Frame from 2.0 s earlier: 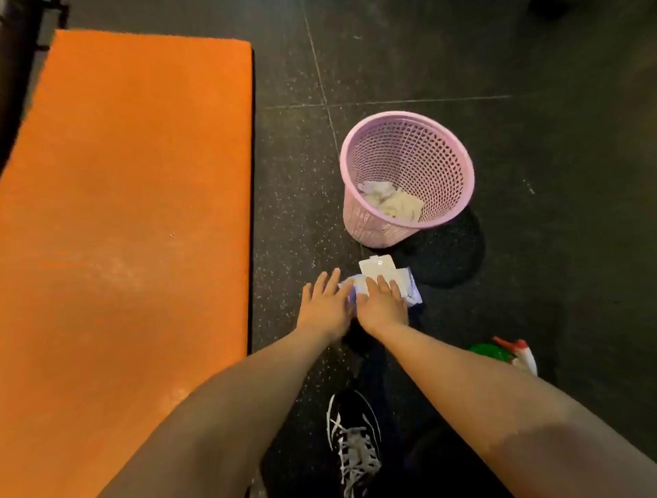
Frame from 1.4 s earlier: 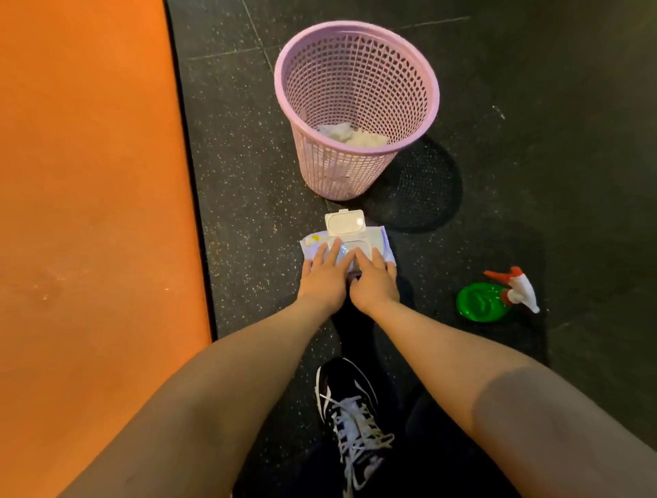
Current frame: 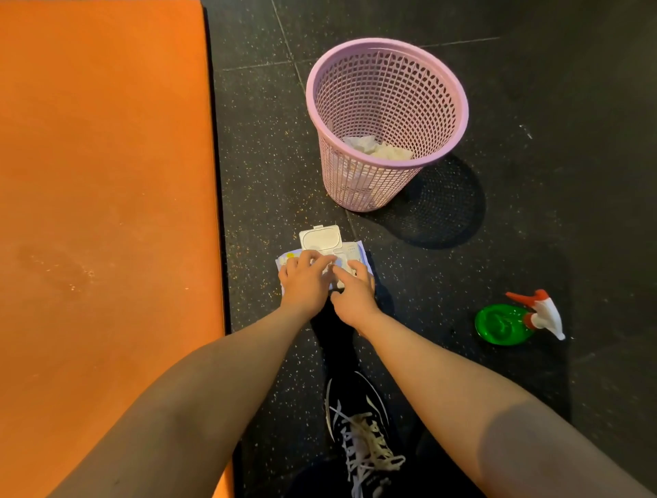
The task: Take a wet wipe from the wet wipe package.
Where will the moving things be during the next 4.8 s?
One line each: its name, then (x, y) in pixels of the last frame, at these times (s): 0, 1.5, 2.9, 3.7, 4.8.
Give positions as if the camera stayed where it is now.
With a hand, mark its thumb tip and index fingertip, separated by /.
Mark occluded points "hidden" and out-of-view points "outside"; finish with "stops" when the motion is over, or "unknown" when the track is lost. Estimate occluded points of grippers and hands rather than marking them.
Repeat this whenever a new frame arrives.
white wet wipe: hidden hidden (309, 265) (292, 328) hidden
left hand: (329, 270)/(334, 259) (322, 268)/(317, 261) (291, 248)/(296, 253) (305, 288)/(314, 253) (321, 306)/(320, 272)
right hand: (338, 293)/(332, 265) (334, 301)/(337, 265) (329, 300)/(337, 265) (337, 302)/(340, 264) (332, 305)/(333, 269)

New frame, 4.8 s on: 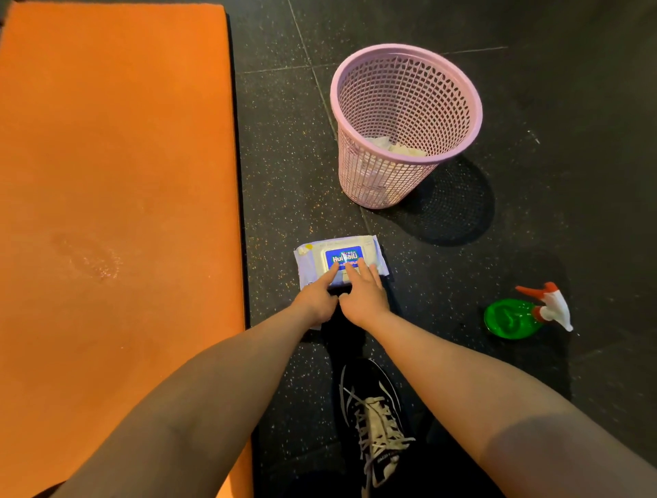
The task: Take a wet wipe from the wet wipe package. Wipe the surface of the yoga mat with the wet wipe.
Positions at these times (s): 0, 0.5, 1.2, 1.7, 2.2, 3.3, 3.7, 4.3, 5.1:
white wet wipe: hidden (310, 298) (180, 279) (136, 429) outside outside outside outside outside
left hand: (337, 296)/(336, 265) (317, 251)/(317, 238) (138, 212)/(143, 204) (63, 425)/(81, 414) outside outside outside outside outside
right hand: (348, 295)/(349, 262) (324, 275)/(322, 256) (163, 230)/(159, 245) (82, 411)/(88, 423) outside outside outside outside outside

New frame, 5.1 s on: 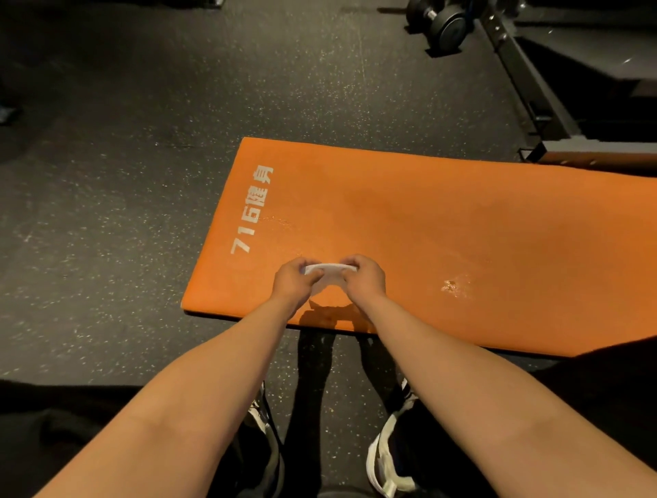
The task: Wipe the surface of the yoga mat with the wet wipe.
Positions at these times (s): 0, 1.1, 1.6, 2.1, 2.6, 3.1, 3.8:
white wet wipe: (330, 275) (295, 263) (266, 283) (262, 285) (250, 285) (247, 289) (219, 309)
orange yoga mat: (452, 246) (452, 246) (452, 246) (369, 235) (376, 243) (385, 248) (357, 243)
left hand: (320, 268)/(320, 264) (253, 291)/(250, 284) (243, 307)/(222, 295) (241, 302)/(222, 286) (242, 305)/(222, 285) (245, 310)/(223, 292) (214, 320)/(194, 310)
right hand: (349, 268)/(342, 265) (302, 261)/(300, 258) (278, 294)/(266, 268) (264, 292)/(262, 275) (254, 293)/(252, 275) (250, 295)/(245, 282) (224, 311)/(217, 308)

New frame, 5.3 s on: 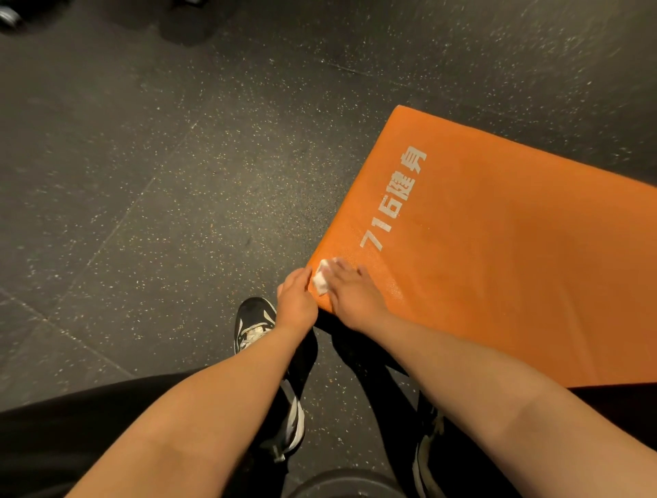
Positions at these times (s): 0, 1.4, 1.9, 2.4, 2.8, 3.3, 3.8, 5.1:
white wet wipe: (322, 277) (311, 295) (327, 303) (335, 292) (334, 269) (342, 254) (373, 258) (360, 255)
orange yoga mat: (524, 267) (524, 276) (537, 284) (537, 282) (523, 271) (518, 267) (531, 272) (523, 274)
left hand: (299, 291)/(308, 268) (300, 310)/(306, 291) (316, 307)/(320, 283) (325, 295)/(325, 277) (324, 284)/(326, 266) (331, 281)/(331, 260) stops
right hand: (335, 286)/(327, 258) (318, 307)/(307, 286) (335, 320)/(324, 296) (339, 304)/(333, 282) (339, 283)/(330, 261) (351, 270)/(340, 248) (373, 277)/(371, 253) (361, 272)/(362, 248)

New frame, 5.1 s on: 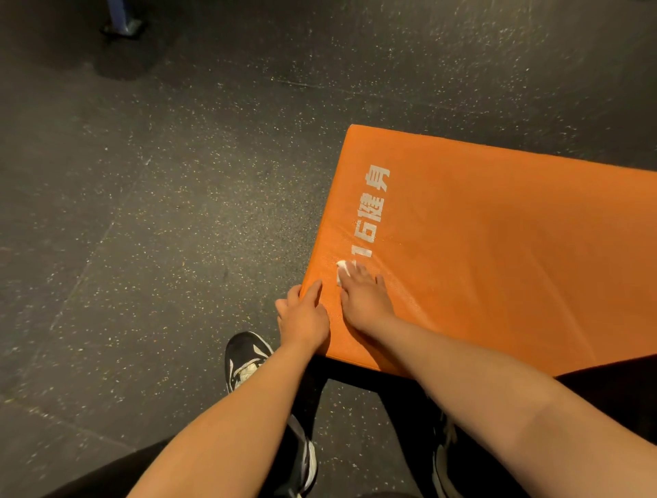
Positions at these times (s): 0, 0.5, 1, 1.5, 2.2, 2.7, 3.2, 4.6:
white wet wipe: (343, 269) (337, 261) (318, 277) (315, 285) (369, 279) (368, 289) (352, 278) (328, 268)
orange yoga mat: (503, 262) (498, 260) (507, 259) (509, 260) (518, 264) (519, 264) (514, 265) (496, 264)
left hand: (316, 304)/(317, 279) (309, 303)/(313, 276) (309, 303)/(313, 276) (308, 305)/(310, 279) (318, 311)/(314, 289) (333, 320)/(328, 297) (328, 305)/(321, 283) (325, 290)/(322, 270)
right hand: (346, 287)/(343, 262) (339, 279)/(335, 255) (325, 296)/(316, 274) (321, 305)/(308, 283) (373, 299)/(369, 274) (370, 311)/(365, 283) (354, 305)/(344, 278) (336, 287)/(325, 267)

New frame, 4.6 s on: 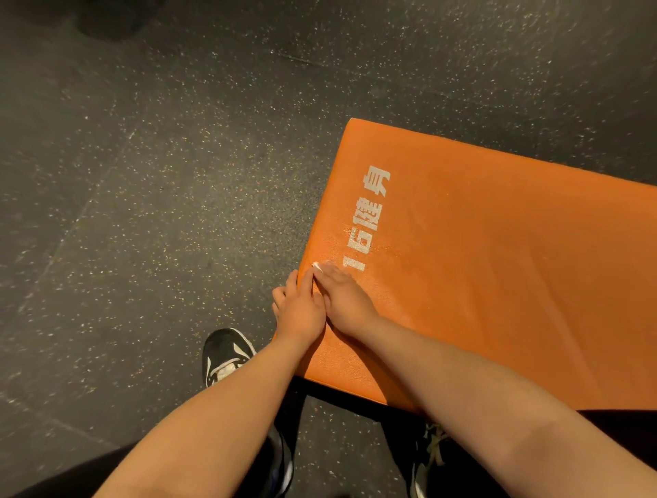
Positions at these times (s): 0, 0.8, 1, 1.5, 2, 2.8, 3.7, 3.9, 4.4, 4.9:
white wet wipe: (317, 267) (365, 241) (376, 246) (382, 250) (358, 248) (370, 228) (351, 238) (337, 245) (358, 239) (368, 219)
orange yoga mat: (498, 277) (516, 285) (518, 285) (524, 292) (514, 287) (501, 285) (497, 281) (496, 280) (501, 283) (486, 278)
left hand: (313, 291)/(311, 269) (343, 266)/(336, 241) (347, 265)/(340, 242) (330, 272)/(330, 247) (321, 270)/(323, 243) (311, 267)/(313, 243) (318, 263)/(322, 237) (322, 263)/(327, 239) (328, 264)/(331, 239) (317, 252)/(325, 230)
right hand: (325, 288)/(314, 265) (358, 263)/(365, 237) (374, 266)/(377, 237) (377, 276)/(382, 246) (352, 264)/(355, 238) (364, 260)/(368, 224) (351, 261)/(350, 232) (344, 266)/(337, 239) (360, 261)/(359, 232) (364, 243)/(368, 213)

